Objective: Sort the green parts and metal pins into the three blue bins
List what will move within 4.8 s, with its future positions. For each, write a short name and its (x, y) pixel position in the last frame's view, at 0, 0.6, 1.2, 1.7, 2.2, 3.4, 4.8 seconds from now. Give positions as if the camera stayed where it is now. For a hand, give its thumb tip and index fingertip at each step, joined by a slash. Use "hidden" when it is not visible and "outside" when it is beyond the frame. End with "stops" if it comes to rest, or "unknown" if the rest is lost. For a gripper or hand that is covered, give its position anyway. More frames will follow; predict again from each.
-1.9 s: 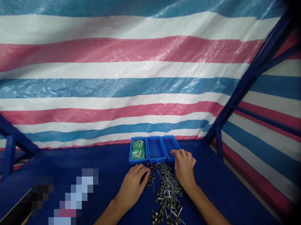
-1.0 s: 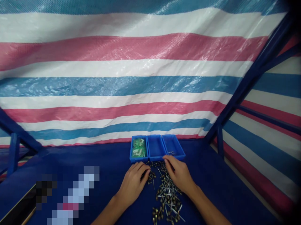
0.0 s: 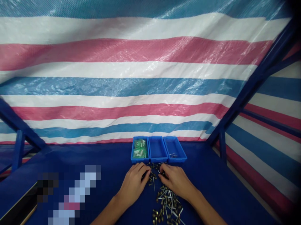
silver metal pin: hidden (161, 167) (160, 160) (163, 158) (166, 156) (165, 157) (168, 159)
right hand: (162, 174)/(162, 174) (163, 171)/(163, 172) (165, 164)/(159, 159) (167, 161)/(163, 160) (168, 161)/(166, 160) (168, 159)/(168, 161) (170, 158)/(171, 162)

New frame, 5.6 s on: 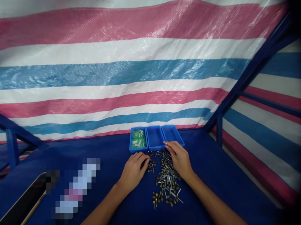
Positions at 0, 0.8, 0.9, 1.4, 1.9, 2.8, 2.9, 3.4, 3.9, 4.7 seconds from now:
silver metal pin: (165, 142) (170, 140) (171, 139) (170, 143) stops
right hand: (168, 147)/(163, 144) (171, 144)/(173, 142) (171, 144)/(172, 142) (169, 145)/(169, 144) (170, 145)/(169, 144) (171, 143)/(170, 141) (172, 142)/(171, 141) (177, 141)/(173, 140) (177, 142)/(173, 139) (165, 151)/(163, 152)

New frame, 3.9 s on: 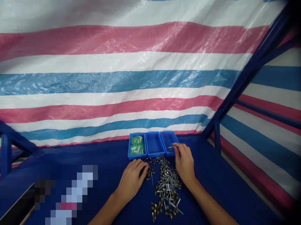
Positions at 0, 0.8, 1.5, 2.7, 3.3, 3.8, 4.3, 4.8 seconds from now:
silver metal pin: hidden hidden (162, 163) (164, 152) (162, 159) (162, 160) (160, 160) (159, 157)
right hand: (176, 148)/(172, 145) (165, 157)/(163, 158) (164, 164)/(163, 164) (166, 155)/(161, 151) (162, 158)/(162, 161) (162, 159)/(164, 162) (160, 161)/(160, 164) (164, 158)/(159, 158)

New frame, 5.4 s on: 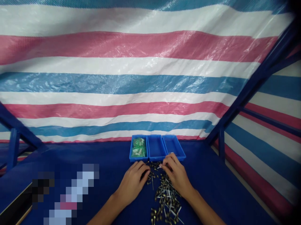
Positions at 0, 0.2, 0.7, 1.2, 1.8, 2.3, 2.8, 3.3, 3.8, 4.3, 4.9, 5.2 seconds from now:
silver metal pin: (161, 165) (163, 164) (168, 154) (172, 150) (171, 152) hidden hidden hidden hidden hidden hidden hidden
right hand: (163, 164)/(163, 167) (164, 162)/(165, 166) (170, 156)/(167, 155) (171, 154)/(170, 157) (174, 153)/(174, 156) (173, 153)/(172, 156) (155, 180)/(152, 165) (157, 174)/(155, 172) (159, 172)/(158, 172) (162, 167)/(156, 160) (162, 165)/(162, 165) (164, 164)/(161, 162)

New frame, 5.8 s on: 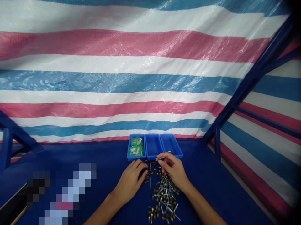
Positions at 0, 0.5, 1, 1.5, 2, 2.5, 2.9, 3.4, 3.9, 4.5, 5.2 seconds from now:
silver metal pin: (158, 159) (159, 158) (160, 156) (162, 157) (162, 153) (162, 153) hidden hidden hidden hidden hidden
right hand: (159, 160)/(157, 158) (159, 160)/(158, 158) (162, 157)/(161, 156) (162, 158)/(161, 156) (165, 157)/(160, 152) (165, 157)/(160, 153) (163, 159)/(159, 149) (161, 161)/(155, 155) (153, 177)/(149, 167) (155, 171)/(149, 167) (159, 163)/(156, 165)

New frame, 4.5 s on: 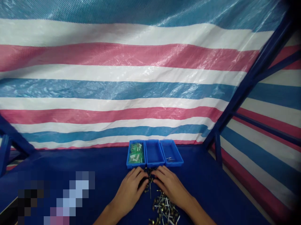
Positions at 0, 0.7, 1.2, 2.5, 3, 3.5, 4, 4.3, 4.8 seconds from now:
right hand: (155, 179)/(149, 175) (159, 171)/(156, 172) (162, 168)/(157, 164) (162, 169)/(158, 167) (161, 169)/(157, 167) (163, 169)/(156, 164) (161, 169)/(159, 168) (162, 169)/(158, 165) (162, 169)/(157, 164)

